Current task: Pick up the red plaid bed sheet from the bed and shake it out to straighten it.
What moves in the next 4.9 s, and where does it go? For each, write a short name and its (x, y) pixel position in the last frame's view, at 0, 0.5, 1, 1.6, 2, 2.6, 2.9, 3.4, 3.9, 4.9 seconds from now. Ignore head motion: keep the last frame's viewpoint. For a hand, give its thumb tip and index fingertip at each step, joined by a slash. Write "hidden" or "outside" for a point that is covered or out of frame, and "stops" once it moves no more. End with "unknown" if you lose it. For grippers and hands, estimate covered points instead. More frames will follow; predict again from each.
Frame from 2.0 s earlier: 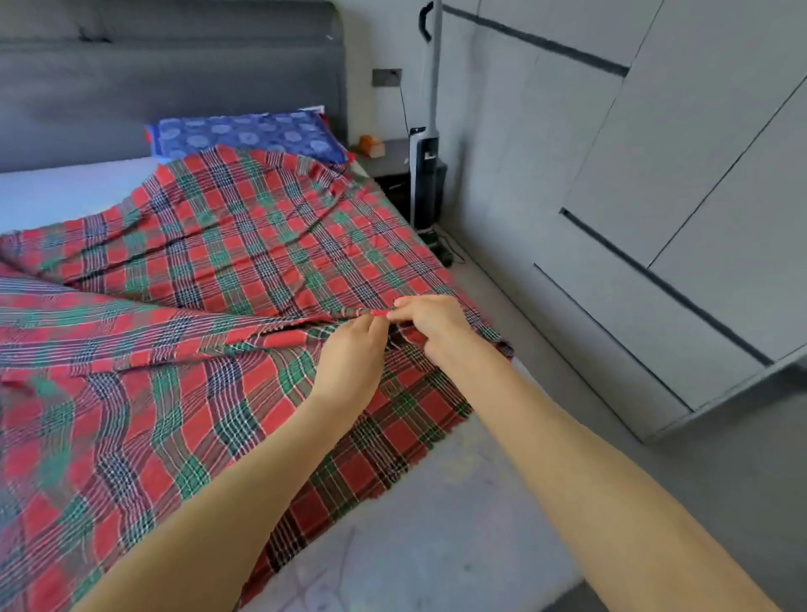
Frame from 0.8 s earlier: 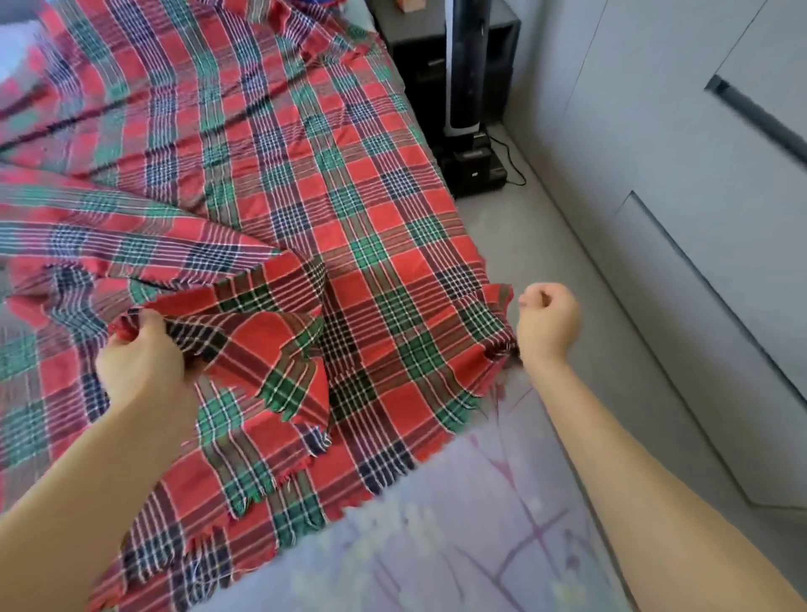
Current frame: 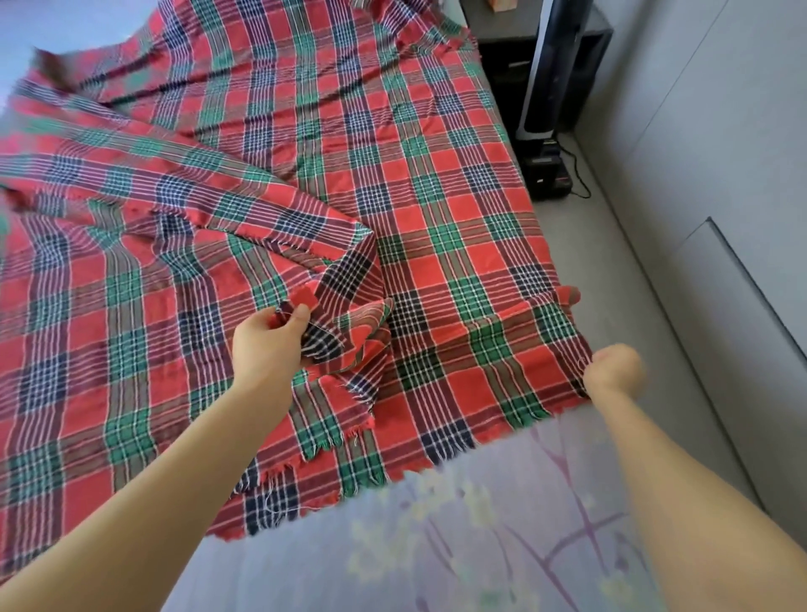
red plaid bed sheet: (258, 246) (238, 232) (236, 249) outside hidden hidden hidden hidden hidden hidden
left hand: (305, 301)/(310, 316) (267, 289)/(273, 303) (281, 310)/(282, 320) outside unknown
right hand: (607, 369)/(601, 361) (495, 415)/(495, 404) (491, 357)/(491, 355) (525, 74)/(480, 60) unknown

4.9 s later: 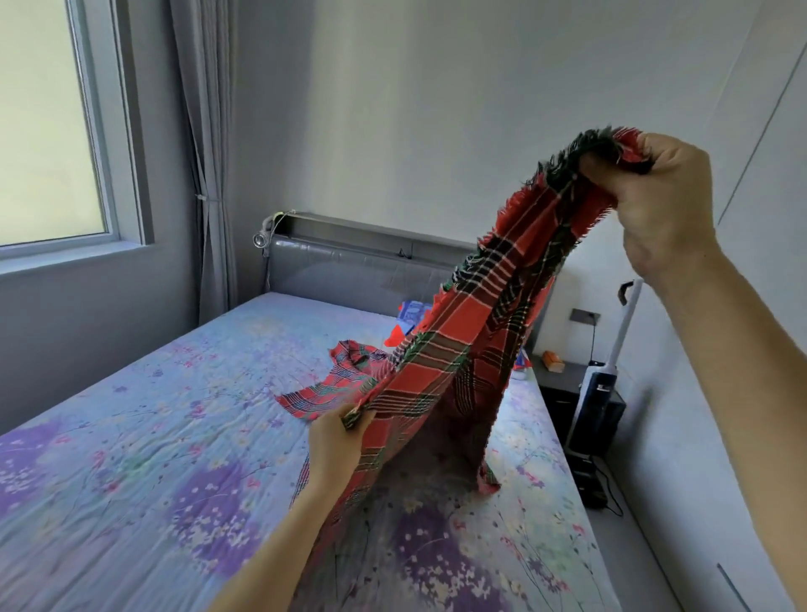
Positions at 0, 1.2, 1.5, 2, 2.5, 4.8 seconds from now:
red plaid bed sheet: (435, 360) (411, 452) (412, 449) (336, 425) (309, 584) hidden
left hand: (369, 407)/(363, 412) (320, 461)/(313, 460) (270, 481)/(275, 474) (107, 265)/(100, 273) outside unknown
right hand: (571, 163)/(576, 151) (428, 369)/(419, 388) (466, 328)/(456, 343) (440, 448)/(462, 456) (483, 578)/(509, 595) unknown

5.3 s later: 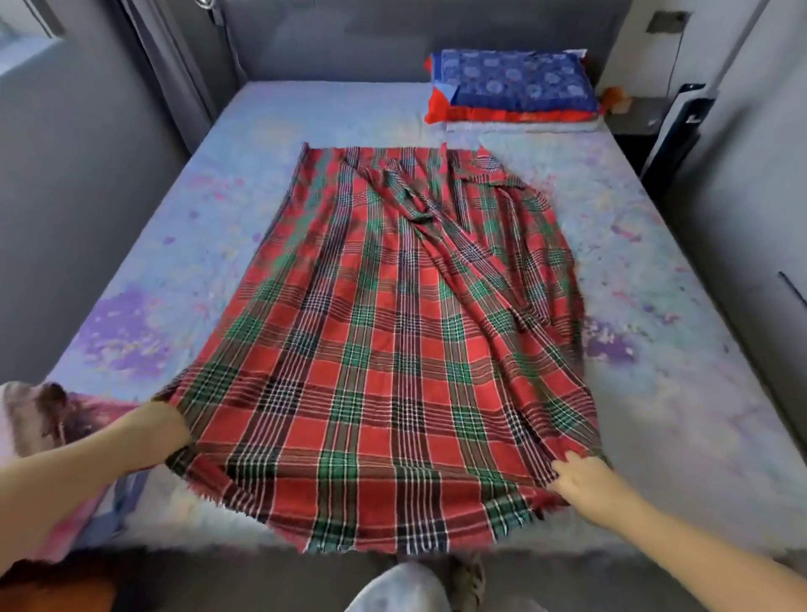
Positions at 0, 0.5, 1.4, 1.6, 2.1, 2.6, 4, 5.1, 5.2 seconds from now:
red plaid bed sheet: hidden (409, 303) (499, 383) (496, 380) (519, 344) (492, 369) (465, 296) (440, 256) (433, 257)

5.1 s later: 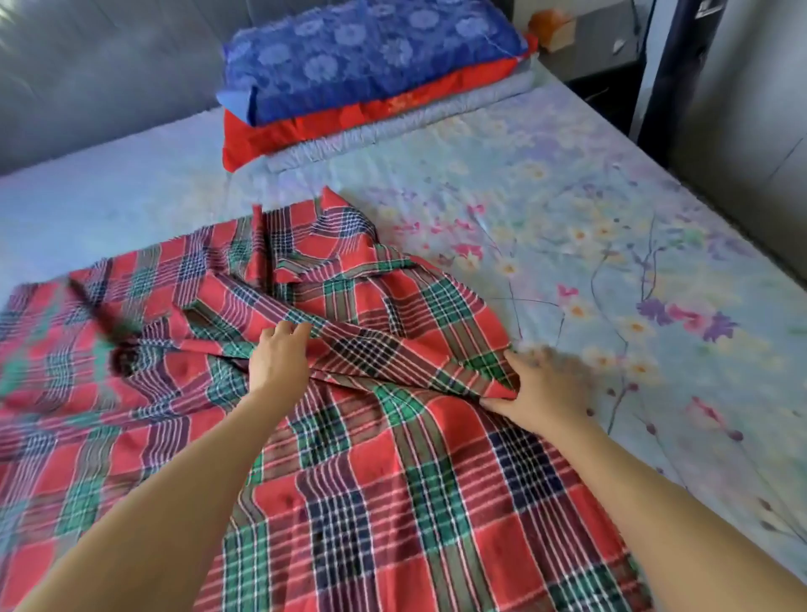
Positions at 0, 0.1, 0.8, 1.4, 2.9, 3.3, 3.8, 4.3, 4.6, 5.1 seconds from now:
red plaid bed sheet: (309, 423) (292, 423) (239, 404) (275, 417) (217, 379) (187, 403) outside outside outside outside
left hand: (288, 355)/(303, 324) (281, 344)/(294, 321) (209, 490)/(222, 482) (226, 384)/(232, 363) (287, 353)/(303, 329) (283, 351)/(288, 340) outside outside outside outside
right hand: (468, 396)/(507, 349) (457, 385)/(501, 340) (450, 390)/(500, 337) (459, 396)/(498, 337) (327, 281)/(322, 247) (359, 267)/(358, 266) (465, 517)/(443, 528) outside/(377, 545) outside (255, 510)/(288, 501)

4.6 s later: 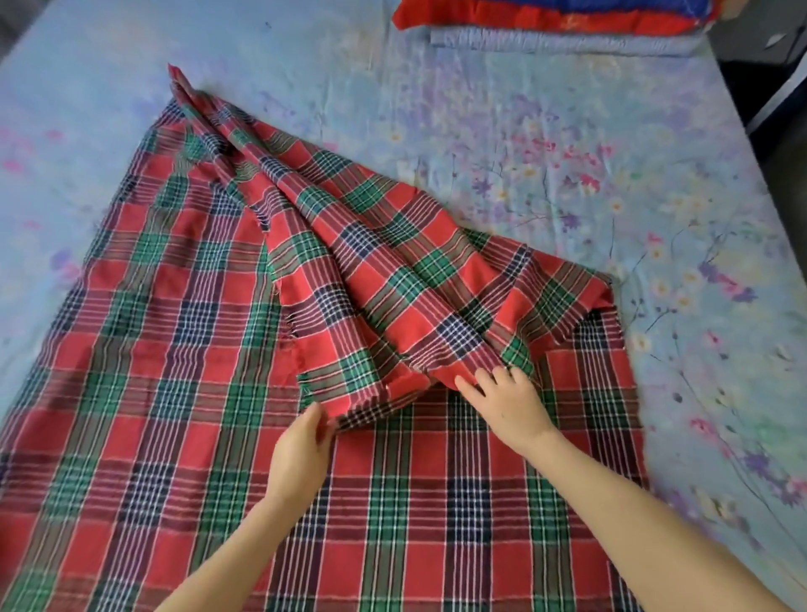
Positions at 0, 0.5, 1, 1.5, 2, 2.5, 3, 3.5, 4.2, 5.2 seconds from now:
red plaid bed sheet: (334, 385) (324, 395) (315, 468) hidden hidden hidden outside outside outside outside
left hand: (330, 426)/(324, 431) (326, 371)/(345, 359) (720, 184)/(726, 172) unknown
right hand: (504, 410)/(471, 379) (550, 256)/(547, 265) outside unknown

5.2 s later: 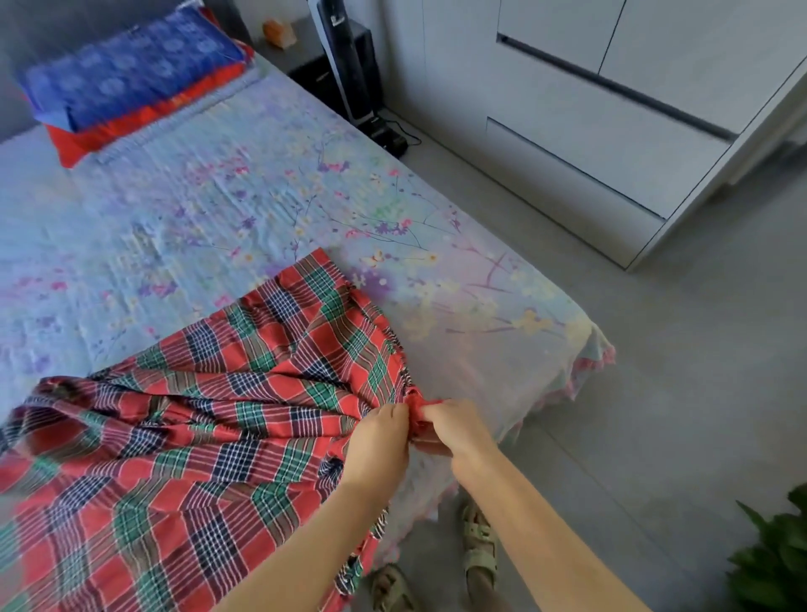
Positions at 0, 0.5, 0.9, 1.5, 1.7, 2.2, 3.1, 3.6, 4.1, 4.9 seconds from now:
red plaid bed sheet: (208, 448) (40, 506) outside outside outside hidden outside outside outside (6, 523)
left hand: (390, 467)/(402, 440) (36, 280)/(106, 233) unknown
right hand: (406, 412)/(406, 415) (237, 301)/(251, 309) (68, 294)/(74, 268) outside (105, 24)/(129, 25) unknown

